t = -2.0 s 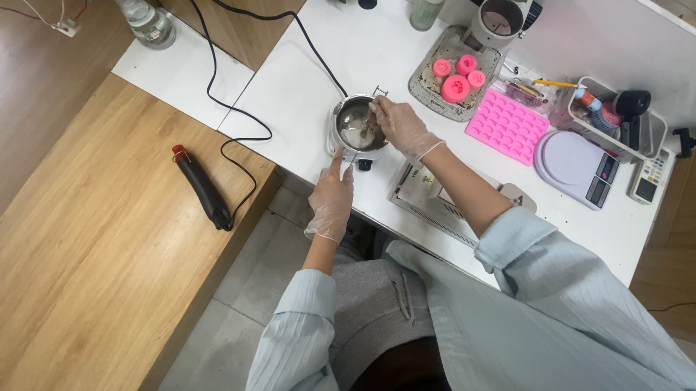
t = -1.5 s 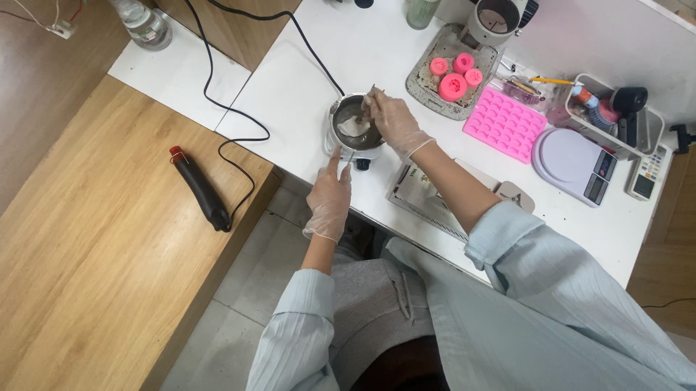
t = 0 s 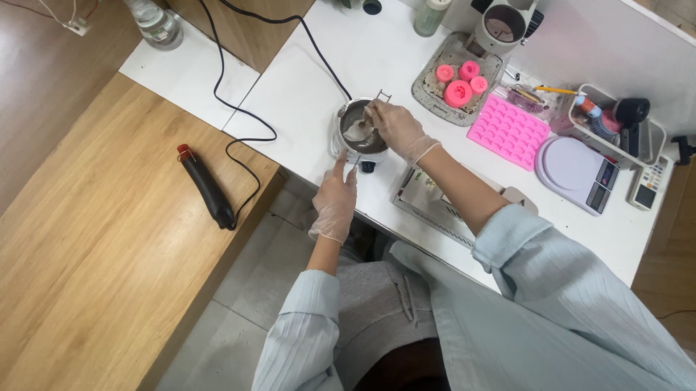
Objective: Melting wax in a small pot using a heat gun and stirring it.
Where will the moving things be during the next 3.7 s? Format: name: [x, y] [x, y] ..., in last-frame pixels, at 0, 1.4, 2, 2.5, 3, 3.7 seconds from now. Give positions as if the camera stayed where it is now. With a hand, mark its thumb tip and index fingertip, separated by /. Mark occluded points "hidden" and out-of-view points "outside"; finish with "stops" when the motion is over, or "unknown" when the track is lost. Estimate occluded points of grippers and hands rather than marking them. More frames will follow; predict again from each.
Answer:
right hand: [366, 109]/[370, 115] [364, 105]/[368, 106] [369, 100]/[372, 108] [371, 107]/[371, 110] [381, 101]/[379, 112] [370, 104]/[371, 110]

